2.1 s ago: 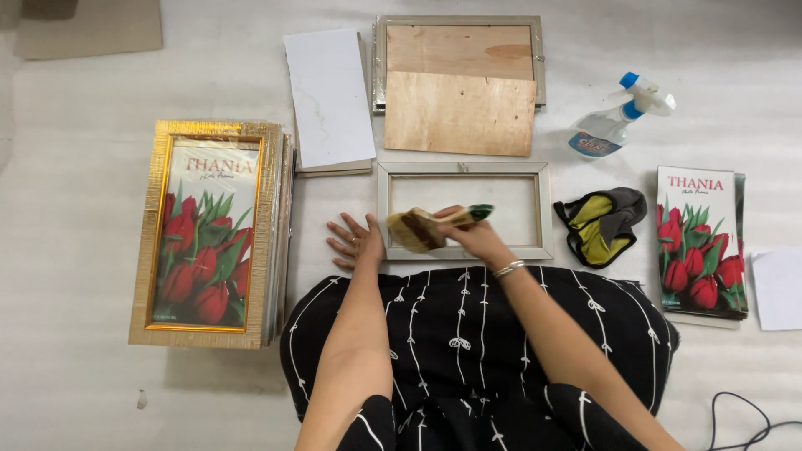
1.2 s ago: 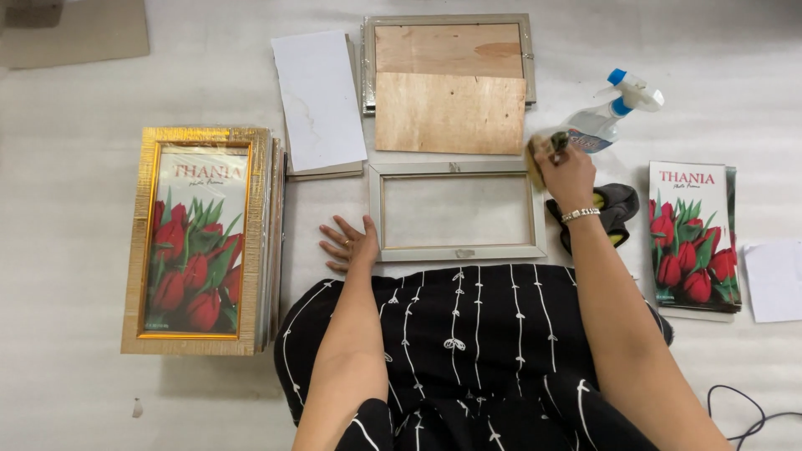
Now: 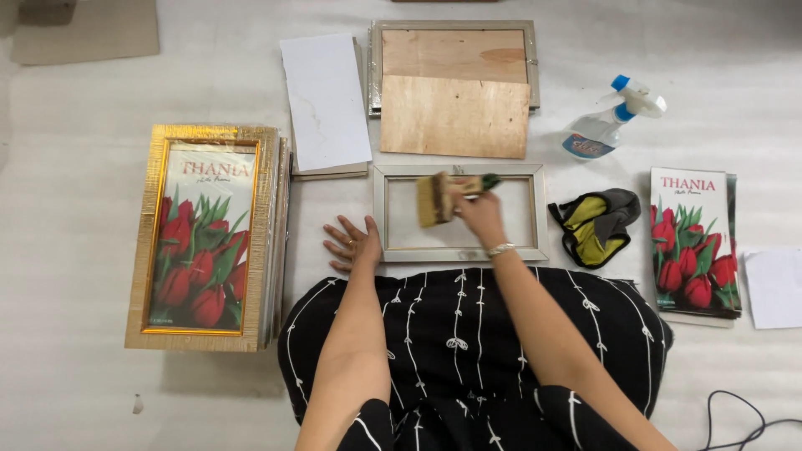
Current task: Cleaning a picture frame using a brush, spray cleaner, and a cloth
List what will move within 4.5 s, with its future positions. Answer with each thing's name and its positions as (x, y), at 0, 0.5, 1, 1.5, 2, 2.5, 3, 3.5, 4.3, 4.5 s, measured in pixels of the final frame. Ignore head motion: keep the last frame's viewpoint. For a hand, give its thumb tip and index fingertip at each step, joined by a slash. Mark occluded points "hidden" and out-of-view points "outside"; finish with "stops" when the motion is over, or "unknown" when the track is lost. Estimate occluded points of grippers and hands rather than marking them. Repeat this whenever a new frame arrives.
wide paintbrush with green-tipped wooden handle: (454, 192) (536, 205) (400, 225) (558, 215) (542, 197) (487, 217) (458, 218) (438, 177) (415, 217) (425, 153)
left hand: (367, 216)/(339, 219) (364, 206)/(348, 216) (356, 234)/(359, 231) (339, 220)/(348, 220) (339, 221)/(349, 220) (341, 221)/(352, 220) stops
right hand: (450, 193)/(459, 187) (530, 207)/(540, 197) (393, 229)/(396, 217) (552, 217)/(562, 215) (552, 194)/(547, 182) (489, 215)/(482, 203) (458, 214)/(454, 203) (433, 182)/(436, 167) (412, 210)/(412, 202) (420, 156)/(422, 143)

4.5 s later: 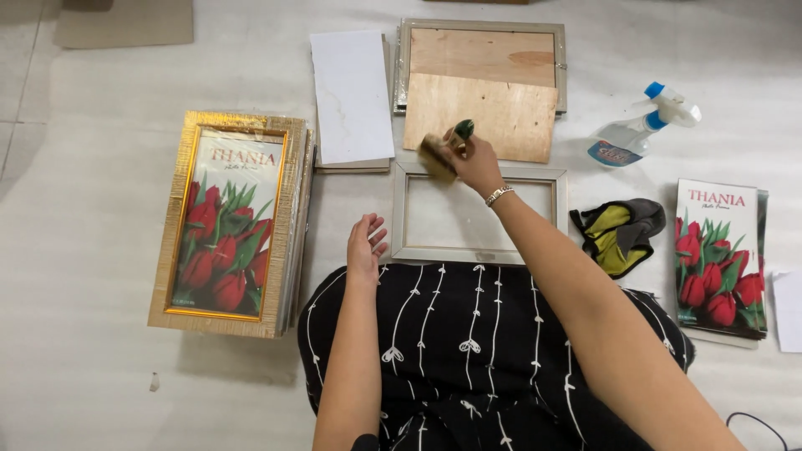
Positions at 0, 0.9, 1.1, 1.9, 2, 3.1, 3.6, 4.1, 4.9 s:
wide paintbrush with green-tipped wooden handle: (446, 148) (433, 209) (435, 170) (559, 182) (569, 177) (477, 206) (558, 219) (437, 227) (577, 211)
right hand: (441, 151)/(444, 138) (429, 196)/(435, 191) (431, 160)/(441, 161) (564, 191)/(567, 183) (564, 187)/(576, 178) (474, 207)/(481, 203) (560, 223)/(567, 215) (435, 230)/(442, 217) (569, 210)/(580, 216)

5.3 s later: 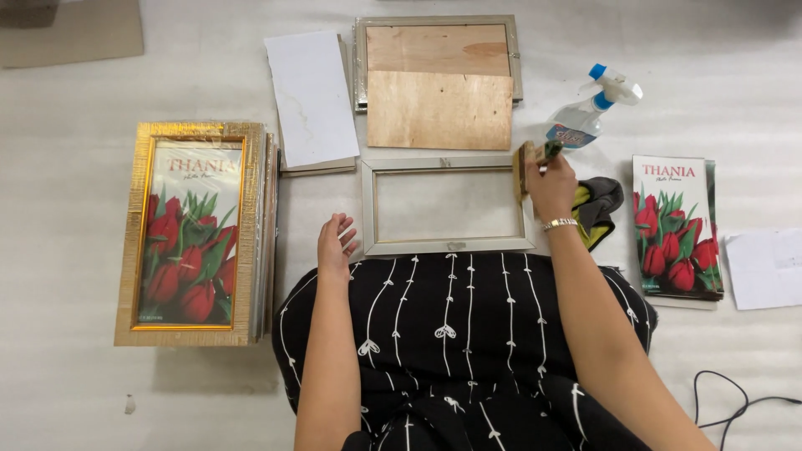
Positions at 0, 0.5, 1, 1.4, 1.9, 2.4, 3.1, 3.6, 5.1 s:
wide paintbrush with green-tipped wooden handle: (534, 163) (539, 218) (375, 206) (476, 177) (489, 188) (382, 205) (518, 220) (373, 238) (575, 178)
right hand: (529, 166)/(541, 164) (530, 216)/(550, 220) (378, 207)/(382, 195) (479, 175)/(489, 171) (486, 197)/(495, 178) (381, 205)/(386, 194) (516, 221)/(521, 208) (372, 239)/(376, 226) (567, 195)/(557, 196)

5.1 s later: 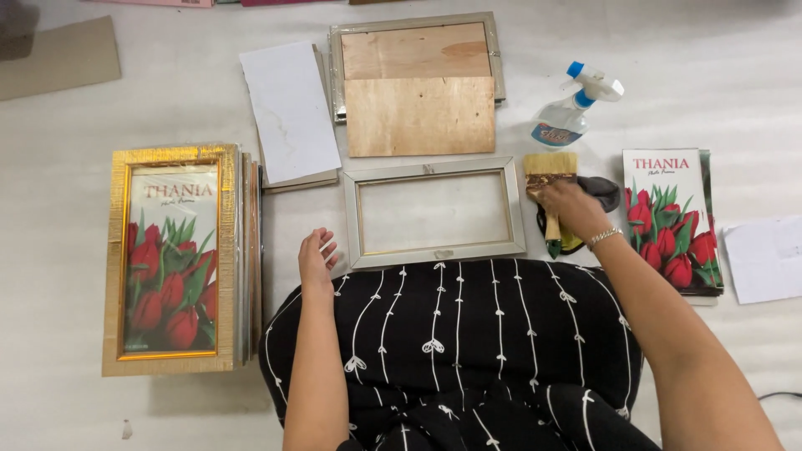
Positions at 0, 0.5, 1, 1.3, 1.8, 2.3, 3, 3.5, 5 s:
clear spray bottle with blue nozzle: (570, 111) (564, 115) (550, 215) (546, 238) (487, 237) (574, 190) (555, 110) stops
gray and yellow cloth: (589, 208) (589, 208) (589, 208) (589, 208) (589, 208) (589, 208) (589, 208) (585, 236) (389, 256)
right hand: (557, 197)/(547, 199) (562, 103)/(594, 94) (517, 194)/(527, 190) (504, 210)/(525, 220) (434, 218)/(452, 211) (554, 155)/(587, 136) (574, 161)/(589, 145) (621, 195)/(619, 196) (372, 258)/(365, 232)

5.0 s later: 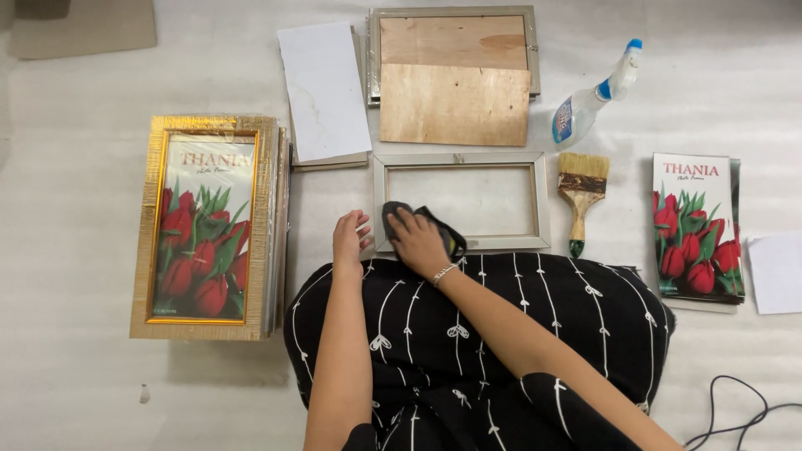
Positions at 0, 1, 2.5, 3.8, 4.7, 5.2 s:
gray and yellow cloth: (425, 232) (419, 212) (476, 199) (457, 226) (430, 239) (575, 257)
right hand: (395, 240)/(389, 214) (392, 212)/(394, 186) (455, 192)/(455, 167) (445, 216)/(446, 190) (405, 238)/(399, 227) (535, 230)/(526, 221)

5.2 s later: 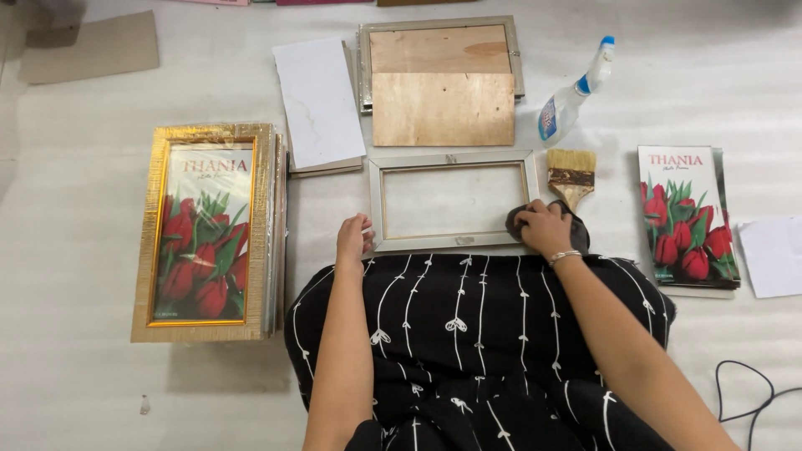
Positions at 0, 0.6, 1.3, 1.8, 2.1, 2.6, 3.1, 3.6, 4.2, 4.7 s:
gray and yellow cloth: (549, 228) (427, 229) (514, 226) (451, 228) (557, 228) (494, 225) (455, 215) (502, 210) (411, 200) (499, 199)
right hand: (527, 228)/(518, 220) (400, 238)/(392, 229) (487, 226)/(478, 221) (423, 236)/(414, 226) (525, 224)/(518, 221) (465, 217)/(471, 198) (430, 209)/(432, 187) (484, 194)/(496, 175) (383, 190)/(384, 167) (478, 183)/(481, 163)

